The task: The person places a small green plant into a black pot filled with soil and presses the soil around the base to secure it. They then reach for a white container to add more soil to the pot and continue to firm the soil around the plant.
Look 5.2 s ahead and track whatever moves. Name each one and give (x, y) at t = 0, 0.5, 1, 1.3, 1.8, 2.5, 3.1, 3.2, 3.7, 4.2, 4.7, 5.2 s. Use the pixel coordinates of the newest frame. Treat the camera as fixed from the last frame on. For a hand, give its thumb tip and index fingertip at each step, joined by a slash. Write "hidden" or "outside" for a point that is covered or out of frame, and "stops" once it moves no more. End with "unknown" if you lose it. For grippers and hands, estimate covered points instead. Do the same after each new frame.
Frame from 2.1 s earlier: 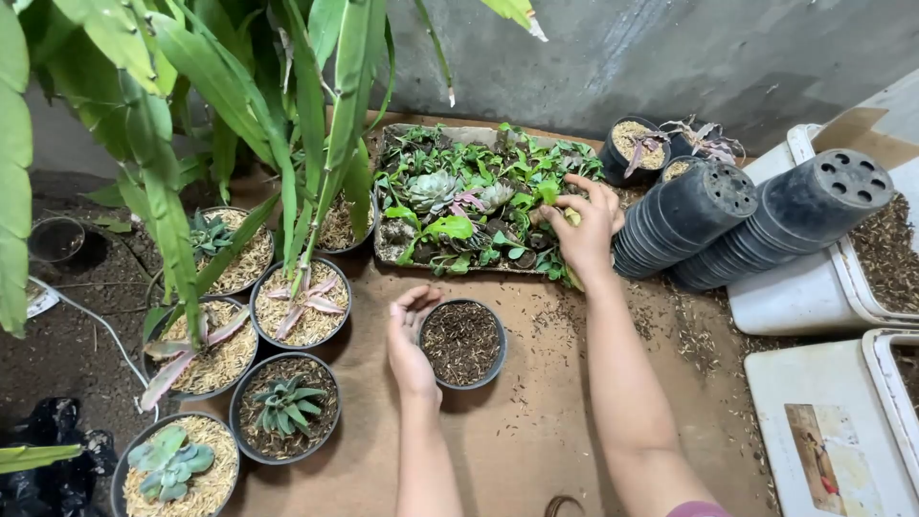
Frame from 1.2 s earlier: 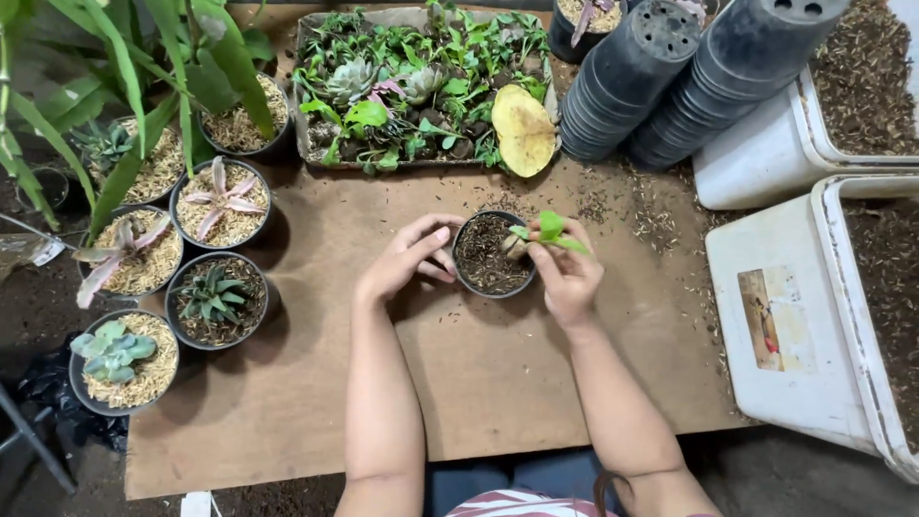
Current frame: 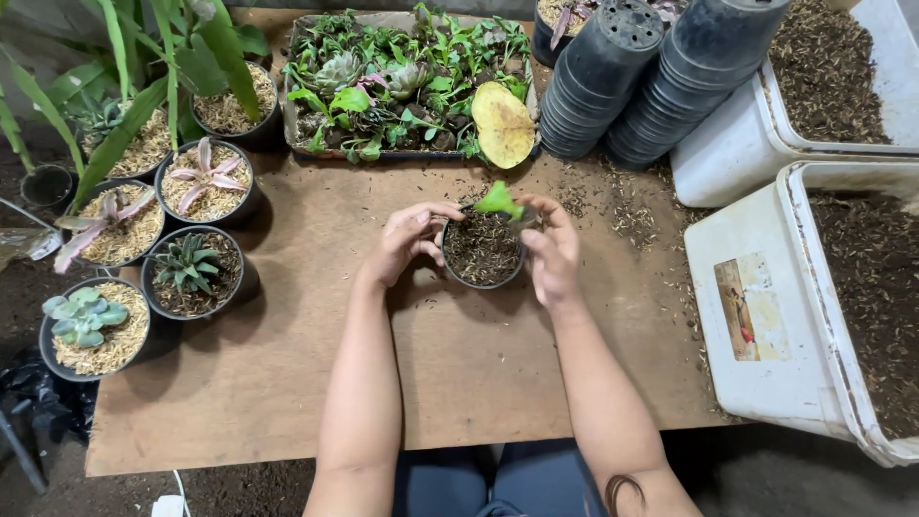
small green seedling: (505, 205) (600, 176) (490, 255) (492, 263) (645, 181) (602, 194) (510, 244) (507, 247) (511, 257) (501, 250) (499, 252) (494, 253)
small black pot of dark soil: (482, 247) (506, 256) stops
left hand: (429, 217)/(461, 216) (453, 233)/(481, 238) (450, 232)/(477, 236) (450, 231)/(478, 239) (440, 216)/(472, 223) (440, 217)/(472, 223) (454, 235)/(479, 223) (455, 235)/(480, 223) (464, 240)/(485, 222) stops
right hand: (522, 231)/(530, 205) (591, 207)/(582, 187) (503, 276)/(498, 238) (509, 279)/(498, 244) (646, 203)/(620, 171) (580, 208)/(588, 193) (506, 264)/(515, 245) (507, 265)/(513, 248) (509, 266)/(506, 252) (502, 269)/(506, 248) (499, 266)/(499, 248) (499, 265)/(502, 255)

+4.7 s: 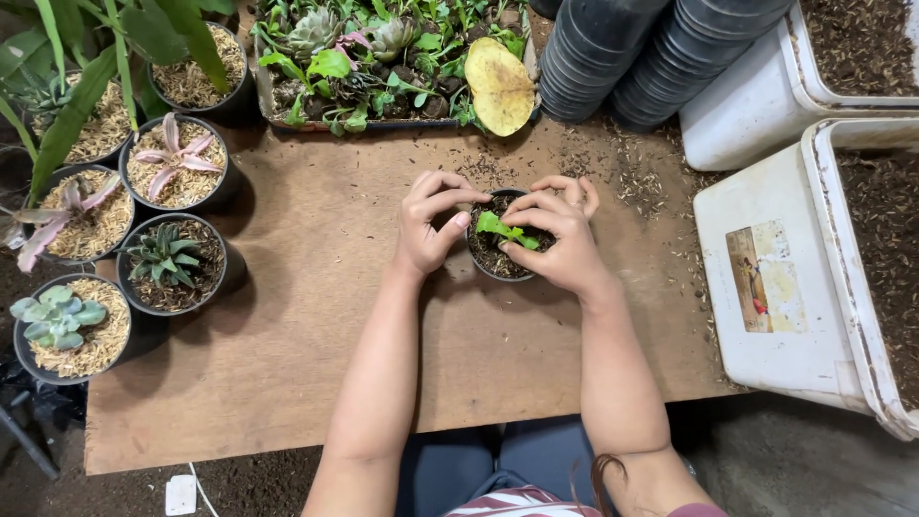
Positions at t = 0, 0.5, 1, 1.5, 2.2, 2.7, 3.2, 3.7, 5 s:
left hand: (468, 218)/(487, 200) (469, 216)/(488, 198) (472, 216)/(487, 198) (467, 208)/(487, 193) (468, 220)/(487, 192) (489, 229)/(488, 219) (515, 246)/(498, 221) (499, 236)/(496, 235) (477, 229)/(491, 237)
right hand: (502, 245)/(503, 226) (502, 244)/(506, 234) (496, 247)/(500, 230) (496, 245)/(499, 238) (535, 232)/(538, 220) (524, 245)/(529, 238) (519, 234)/(509, 233) (552, 250)/(510, 251) (537, 276)/(498, 249)

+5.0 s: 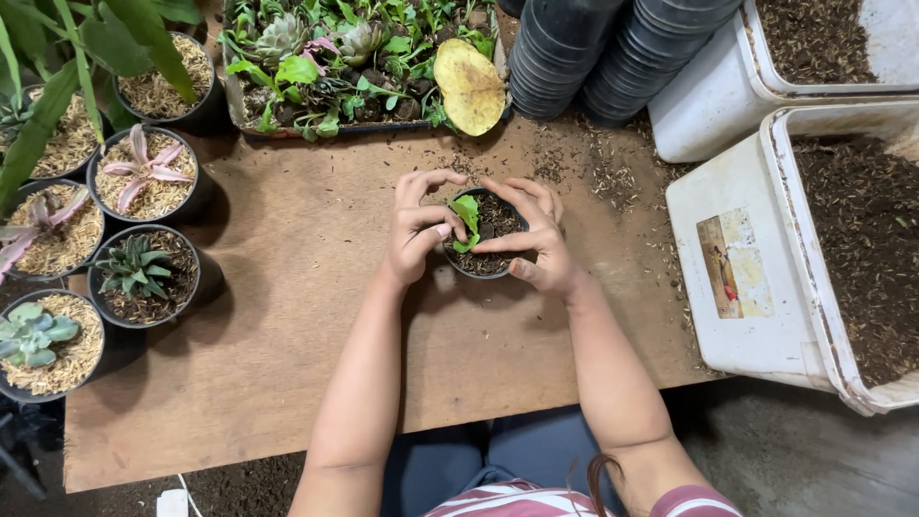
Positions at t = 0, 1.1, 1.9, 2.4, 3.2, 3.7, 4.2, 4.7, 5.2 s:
small green seedling: (465, 224) (482, 204) (463, 219) (460, 221) (462, 229) (463, 224) (459, 233) (455, 238) (462, 230)
left hand: (448, 229)/(464, 237) (475, 244)/(467, 220) (482, 232)/(479, 230) (486, 230)/(479, 232) (482, 241)/(482, 230) (481, 238)/(477, 229) (479, 236)/(477, 233) (469, 240)/(478, 233) (454, 238)/(462, 200)
right hand: (508, 273)/(470, 248) (509, 273)/(475, 224) (564, 244)/(509, 239) (530, 243)/(511, 228) (514, 237)/(482, 210) (490, 234)/(488, 218) (487, 239)/(487, 225) (485, 233)/(485, 224) (539, 204)/(494, 172)

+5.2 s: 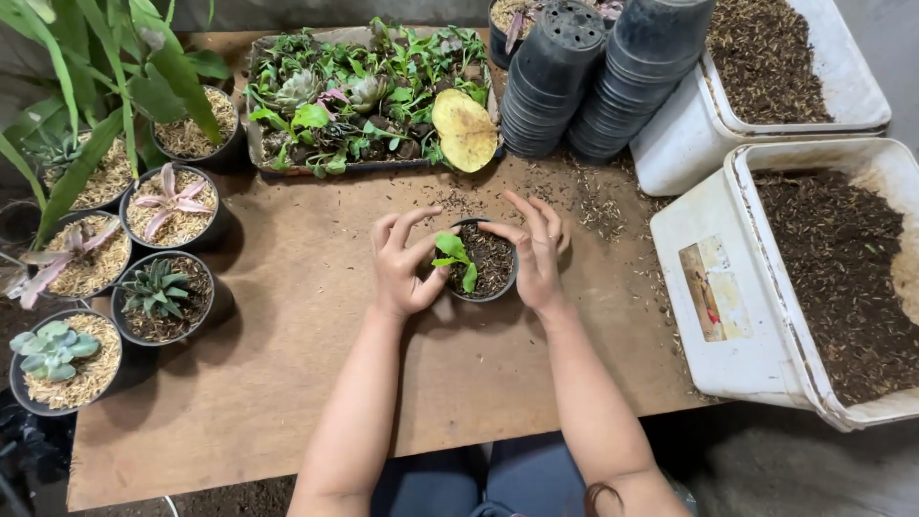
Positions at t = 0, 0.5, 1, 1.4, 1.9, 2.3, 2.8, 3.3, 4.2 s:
left hand: (449, 265)/(457, 231) (469, 280)/(458, 241) (470, 287)/(450, 260) (465, 288)/(447, 260) (462, 287)/(459, 262) (470, 286)/(462, 267) (464, 287)/(458, 267) (450, 277)/(465, 264) (431, 272)/(446, 266)
right hand: (526, 233)/(487, 206) (513, 254)/(478, 225) (522, 256)/(473, 238) (542, 246)/(486, 257) (559, 250)/(497, 279) (533, 256)/(496, 274) (546, 252)/(497, 255) (532, 270)/(477, 270) (545, 248)/(488, 257)

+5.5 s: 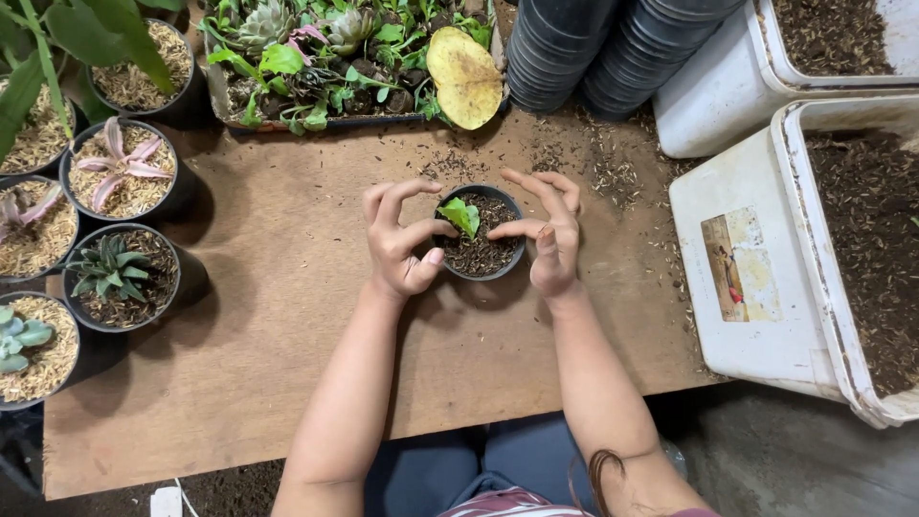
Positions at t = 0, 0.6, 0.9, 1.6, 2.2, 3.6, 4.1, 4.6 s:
left hand: (440, 257)/(449, 236) (456, 259)/(458, 242) (461, 254)/(457, 241) (464, 268)/(453, 229) (473, 259)/(464, 206) (468, 254)/(456, 213) (460, 255)/(452, 213) (462, 263)/(447, 230)
right hand: (550, 232)/(490, 234) (500, 252)/(477, 237) (489, 258)/(476, 237) (536, 242)/(493, 220) (506, 241)/(475, 197) (522, 232)/(474, 203) (540, 223)/(475, 207) (562, 222)/(503, 236)

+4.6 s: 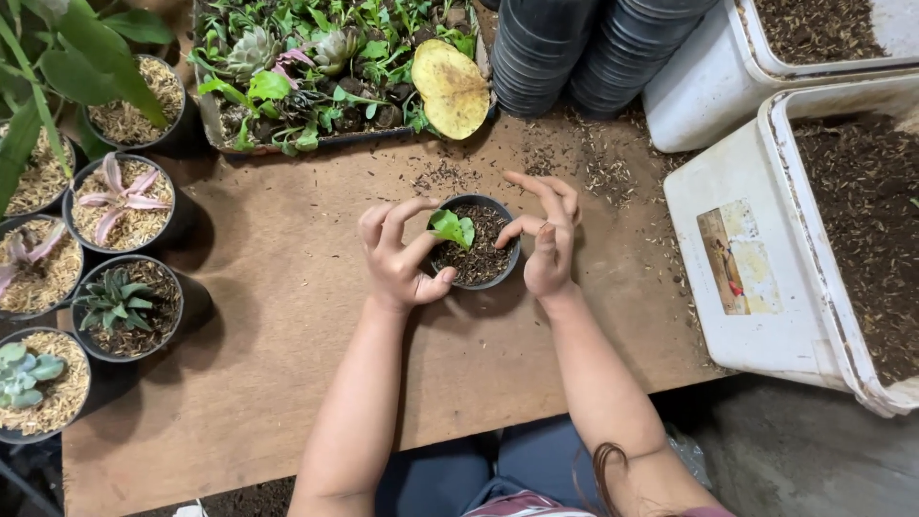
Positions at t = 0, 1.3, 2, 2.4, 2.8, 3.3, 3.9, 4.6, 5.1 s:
left hand: (457, 274)/(441, 241) (449, 288)/(437, 232) (453, 294)/(435, 238) (462, 313)/(446, 262) (463, 325)/(451, 271) (455, 310)/(436, 261) (461, 310)/(441, 259) (474, 309)/(456, 253) (467, 328)/(461, 272)
right hand: (553, 228)/(498, 244) (514, 237)/(475, 204) (511, 244)/(472, 212) (543, 253)/(488, 261) (514, 261)/(472, 268) (527, 259)/(473, 265) (527, 238)/(476, 249) (521, 238)/(476, 248) (535, 248)/(489, 258)

